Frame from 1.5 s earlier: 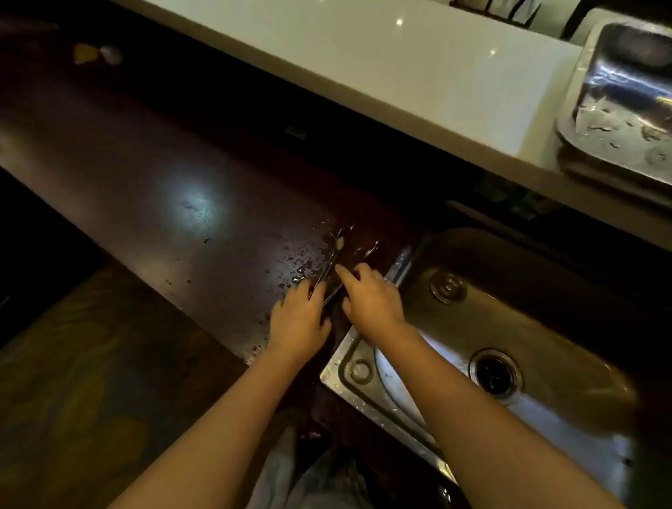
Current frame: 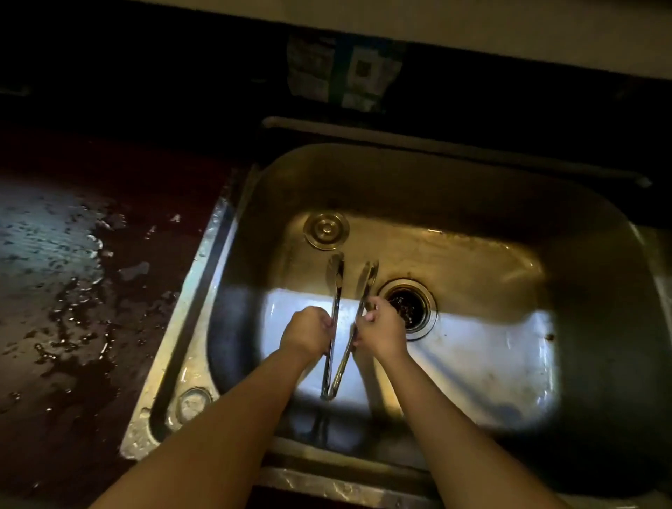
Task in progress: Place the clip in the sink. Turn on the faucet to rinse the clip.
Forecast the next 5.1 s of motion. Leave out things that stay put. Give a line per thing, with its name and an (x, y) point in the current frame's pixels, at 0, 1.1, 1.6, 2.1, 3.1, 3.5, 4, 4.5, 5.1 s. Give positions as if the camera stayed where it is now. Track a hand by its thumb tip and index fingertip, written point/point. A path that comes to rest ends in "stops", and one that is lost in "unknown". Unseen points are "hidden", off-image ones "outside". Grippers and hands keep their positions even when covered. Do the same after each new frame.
metal tongs (clip): (344, 323) (365, 341) (365, 341) (365, 341) (347, 327) (354, 323) (424, 332) (516, 376) (523, 374)
left hand: (324, 326)/(332, 330) (516, 429)/(497, 382) (531, 458)/(512, 404) (538, 459)/(524, 397) (337, 352)/(336, 330) (341, 341)/(343, 330) (415, 350)/(419, 346) (509, 377)/(508, 376) (508, 389)/(508, 381)
right hand: (363, 318)/(361, 300) (568, 428)/(573, 392) outside outside (363, 323)/(362, 306) (367, 312)/(371, 304) (436, 324)/(440, 321) (579, 405)/(585, 364) (548, 418)/(522, 365)

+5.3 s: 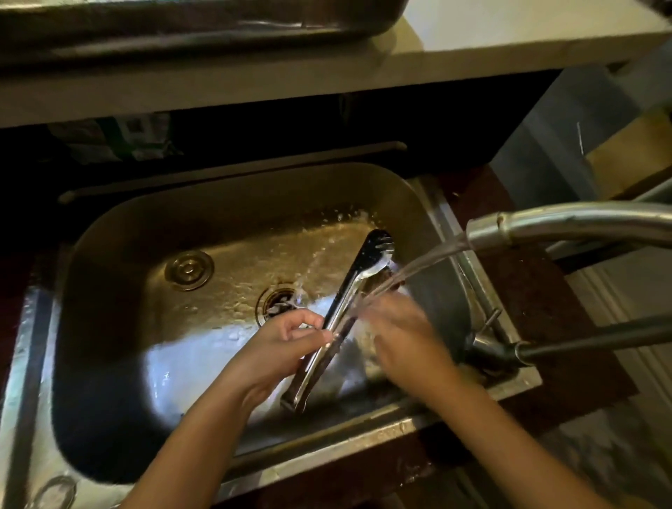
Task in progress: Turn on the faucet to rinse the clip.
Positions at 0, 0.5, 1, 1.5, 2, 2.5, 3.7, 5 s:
metal tongs (clip): (339, 318) (337, 328) (305, 334) (339, 323) (333, 337) (330, 336) (355, 314) (349, 345)
left hand: (330, 336)/(327, 331) (327, 343)/(323, 340) (278, 340)/(292, 329) (325, 361)/(324, 370) (321, 352)/(329, 357) (319, 361)/(338, 347) (357, 331)/(366, 324) (345, 362)/(359, 353)
right hand: (374, 330)/(351, 305) (389, 296)/(385, 274) (359, 301)/(362, 295) (378, 270)/(377, 277) (401, 322)/(393, 297) (362, 337)/(346, 310) (378, 325)/(387, 300) (385, 258)/(381, 280)

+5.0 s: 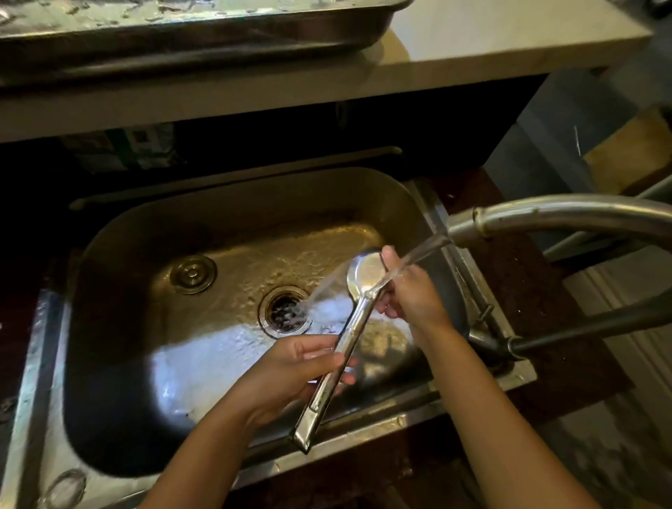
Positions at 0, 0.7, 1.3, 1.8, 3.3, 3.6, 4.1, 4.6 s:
metal tongs (clip): (346, 341) (370, 303) (363, 301) (355, 298) (350, 323) (366, 303) (366, 295) (359, 278)
left hand: (343, 357)/(356, 348) (355, 340)/(363, 346) (348, 328)/(366, 329) (336, 340)/(334, 297) (373, 287)/(383, 295) (355, 327)/(363, 336) (348, 324)/(361, 331) (362, 308)/(372, 312)
right hand: (380, 257)/(377, 278) (397, 244)/(400, 246) (399, 242)/(390, 239) (382, 255)/(387, 262) (382, 258)/(386, 255) (398, 237)/(405, 242) (397, 227)/(400, 232) (439, 286)/(440, 259)

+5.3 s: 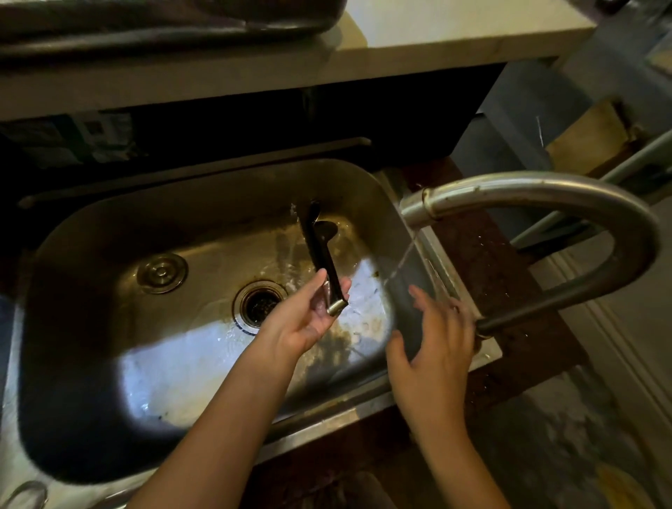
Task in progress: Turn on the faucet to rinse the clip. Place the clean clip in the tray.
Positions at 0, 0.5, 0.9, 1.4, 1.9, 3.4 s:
metal tongs (clip): (324, 258) (305, 280) (267, 304) (250, 355) (204, 310) outside
left hand: (331, 274)/(342, 279) (301, 303)/(329, 306) (255, 327)/(284, 331) (241, 336)/(249, 343) (191, 318)/(193, 297) outside
right hand: (391, 333)/(412, 287) (330, 272)/(315, 279) (275, 287)/(269, 288) (254, 336)/(257, 342) (217, 317)/(207, 307) outside

